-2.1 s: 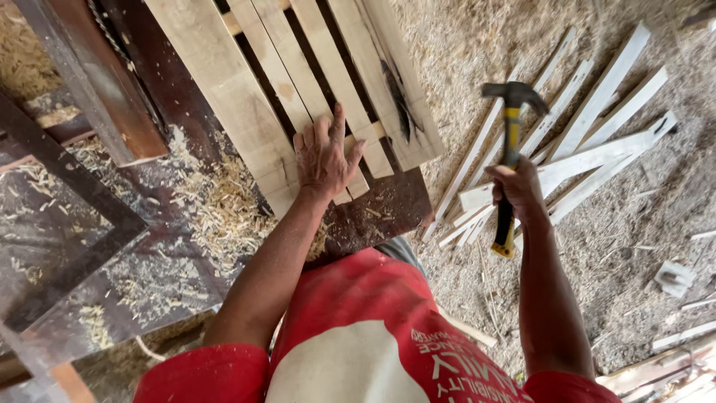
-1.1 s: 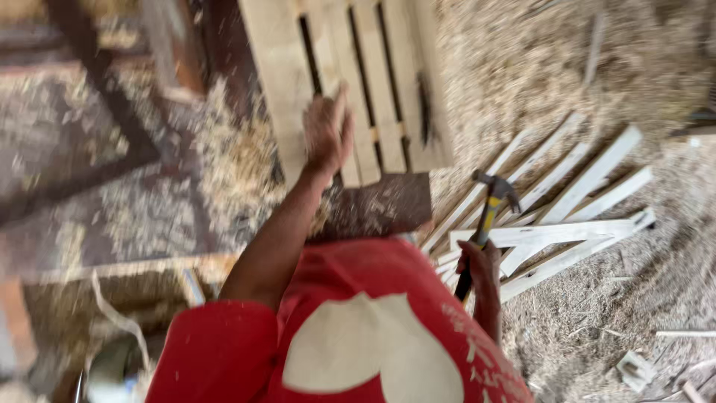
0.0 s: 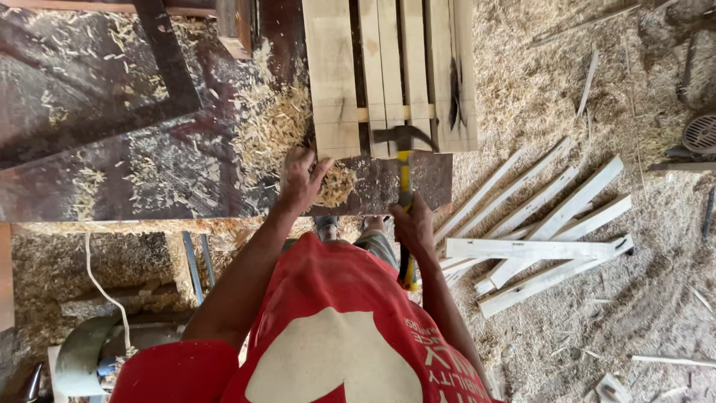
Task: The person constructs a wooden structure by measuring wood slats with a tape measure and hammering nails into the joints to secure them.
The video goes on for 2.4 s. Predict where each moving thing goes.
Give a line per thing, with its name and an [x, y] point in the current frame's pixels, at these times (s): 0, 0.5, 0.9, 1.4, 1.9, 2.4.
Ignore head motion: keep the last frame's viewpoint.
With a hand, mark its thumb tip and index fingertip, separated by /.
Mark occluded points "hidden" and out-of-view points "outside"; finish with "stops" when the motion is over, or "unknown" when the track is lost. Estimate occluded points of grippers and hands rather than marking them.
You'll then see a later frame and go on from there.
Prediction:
claw hammer with yellow and black handle: [405, 196] [395, 196] [446, 211] [410, 223] [437, 208] [599, 196]
left hand: [329, 158]/[323, 151] [328, 157]/[323, 154] [324, 158]/[312, 146] [257, 167]/[252, 155] [275, 171]/[273, 175] [406, 167]/[410, 157]
right hand: [394, 202]/[400, 201] [387, 209]/[390, 209] [430, 224]/[435, 225] [416, 239]/[421, 246] [432, 229]/[445, 224] [590, 213]/[595, 211]

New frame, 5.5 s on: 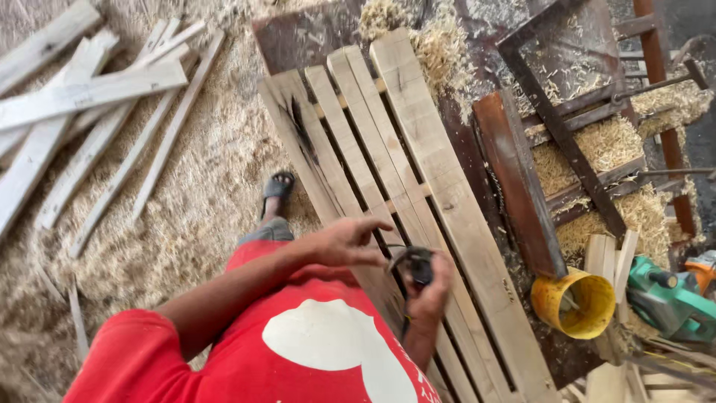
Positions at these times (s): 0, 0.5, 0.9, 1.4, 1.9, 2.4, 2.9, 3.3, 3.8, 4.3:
claw hammer with yellow and black handle: [403, 308] [403, 308] [403, 308] [403, 308] [403, 308] [403, 308] [414, 313] [427, 314] [366, 108] [372, 96]
black tape measure with yellow blade: [421, 269] [314, 167] [287, 143] [265, 138] [267, 135] [262, 131] [260, 120] [258, 122] stops
left hand: [379, 264]/[388, 230] [314, 180]/[323, 153] [296, 144]/[285, 131] [272, 140]/[271, 139] [264, 125]/[266, 136] [265, 124]/[268, 129] [266, 122]/[269, 125] [262, 125]/[266, 128] stops
right hand: [444, 263]/[436, 259] [334, 163]/[338, 159] [326, 142]/[325, 143] [413, 61]/[416, 64] [421, 61]/[422, 73] [418, 60]/[424, 62] [416, 266]/[441, 254] [416, 297]/[430, 294] [356, 89]/[366, 65] [366, 71]/[380, 54]

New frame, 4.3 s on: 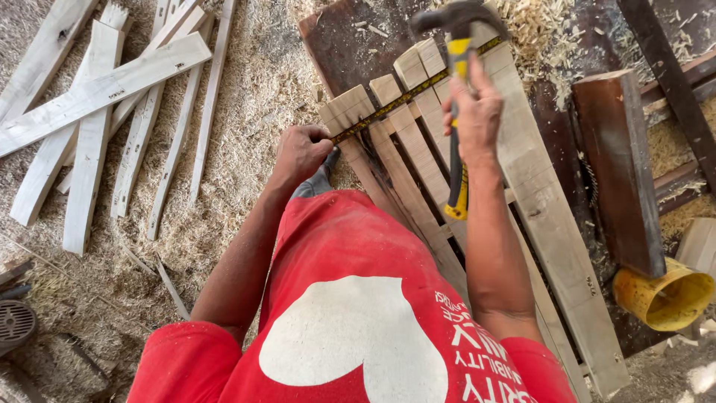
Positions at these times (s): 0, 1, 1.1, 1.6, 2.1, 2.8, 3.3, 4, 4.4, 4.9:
claw hammer with yellow and black handle: [459, 103] [496, 96] [494, 93] [464, 123] [478, 150] [447, 149] [478, 126] [421, 141] [455, 128] [442, 121]
left hand: [325, 146]/[331, 142] [323, 149]/[329, 148] [322, 150]/[327, 148] [321, 158]/[324, 159] [321, 154]/[325, 152] [315, 150]/[320, 147] [316, 150]/[320, 150] [318, 149]/[320, 149] [320, 148]/[325, 145] [318, 156]/[324, 154]
right hand: [456, 78]/[470, 46] [497, 61]/[521, 33] [489, 55]/[512, 28] [453, 104]/[466, 69] [474, 129]/[492, 101] [439, 137]/[458, 108] [443, 107]/[432, 89] [414, 139]/[396, 118] [454, 103]/[467, 75] [433, 110]/[443, 81]

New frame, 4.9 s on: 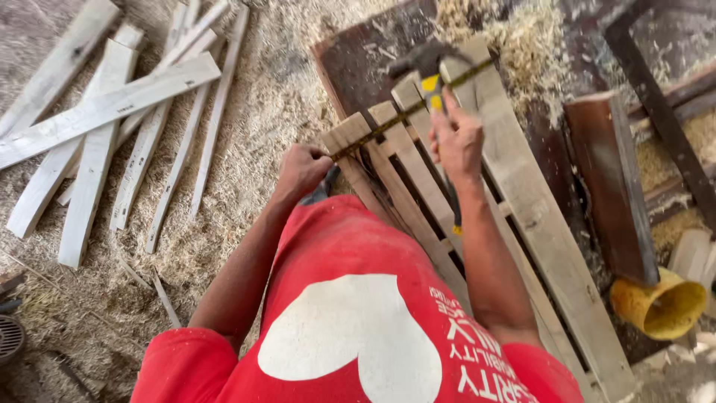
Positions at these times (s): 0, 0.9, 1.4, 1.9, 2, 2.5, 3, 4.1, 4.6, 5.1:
claw hammer with yellow and black handle: [442, 129] [484, 174] [483, 186] [462, 225] [468, 246] [481, 279] [473, 279] [486, 283] [483, 278] [467, 239]
black tape measure with yellow blade: [322, 158] [316, 141] [312, 143] [320, 162] [344, 155] [475, 231] [639, 314] hidden [668, 298] [668, 298]
left hand: [324, 161]/[329, 161] [319, 146]/[320, 154] [318, 148]/[322, 149] [331, 143]/[328, 154] [345, 134]/[345, 149] [467, 199]/[467, 210] [442, 217]/[450, 206] [361, 178]/[366, 166] [352, 157]/[359, 153] [380, 137]/[373, 136]
right hand: [435, 117]/[444, 91] [488, 158]/[504, 139] [484, 169]/[498, 150] [472, 210]/[478, 196] [477, 230]/[478, 222] [483, 266]/[509, 257] [611, 292]/[616, 284] [473, 298]/[494, 294] [468, 292]/[471, 295] [455, 262]/[456, 255]

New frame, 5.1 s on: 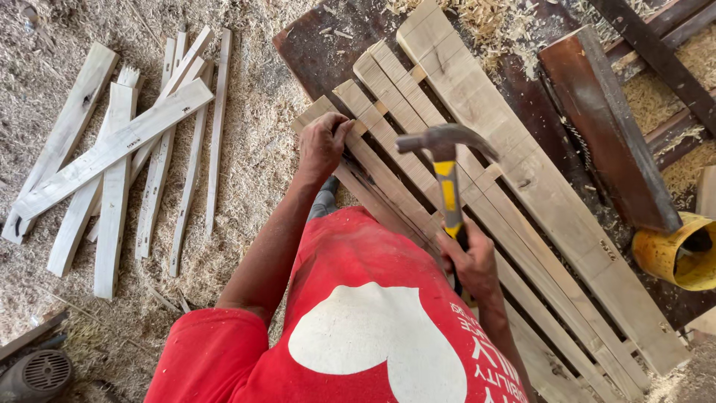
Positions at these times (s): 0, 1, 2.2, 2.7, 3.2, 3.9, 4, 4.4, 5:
claw hammer with yellow and black handle: [452, 207] [401, 159] [404, 162] [420, 163] [420, 164] [430, 173] stops
left hand: [352, 120]/[346, 120] [350, 127]/[348, 123] [270, 182]/[268, 176] [276, 163]/[278, 161] [321, 147]/[315, 137] [353, 135]/[349, 137] [352, 137]/[347, 140] [350, 126]/[353, 120] [357, 131]/[354, 129]
right hand: [441, 232]/[443, 225] [405, 185]/[413, 153] [407, 186]/[417, 159] [413, 190]/[425, 162] [419, 190]/[433, 162] [427, 200]/[444, 174] [427, 201]/[443, 175] [427, 205]/[439, 183] [427, 205]/[441, 181]

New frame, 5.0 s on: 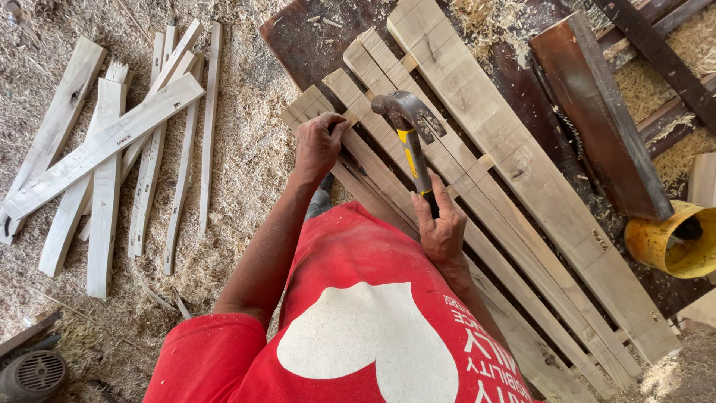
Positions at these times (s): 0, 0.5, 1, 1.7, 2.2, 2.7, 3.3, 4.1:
claw hammer with yellow and black handle: [417, 166] [395, 162] [413, 159] [394, 162] [399, 173] [445, 243] stops
left hand: [346, 122]/[343, 120] [351, 125]/[349, 123] [344, 124]/[347, 119] [321, 121]/[321, 113] [323, 121]/[325, 118] [387, 165]/[385, 134] [385, 168]/[372, 140] [386, 167]/[378, 139]
right hand: [417, 195]/[431, 172] [401, 187]/[410, 161] [414, 189]/[427, 166] [400, 191]/[408, 168] [402, 198]/[411, 176] [488, 258]/[488, 255] [684, 256]/[679, 253] [695, 250]/[695, 244]

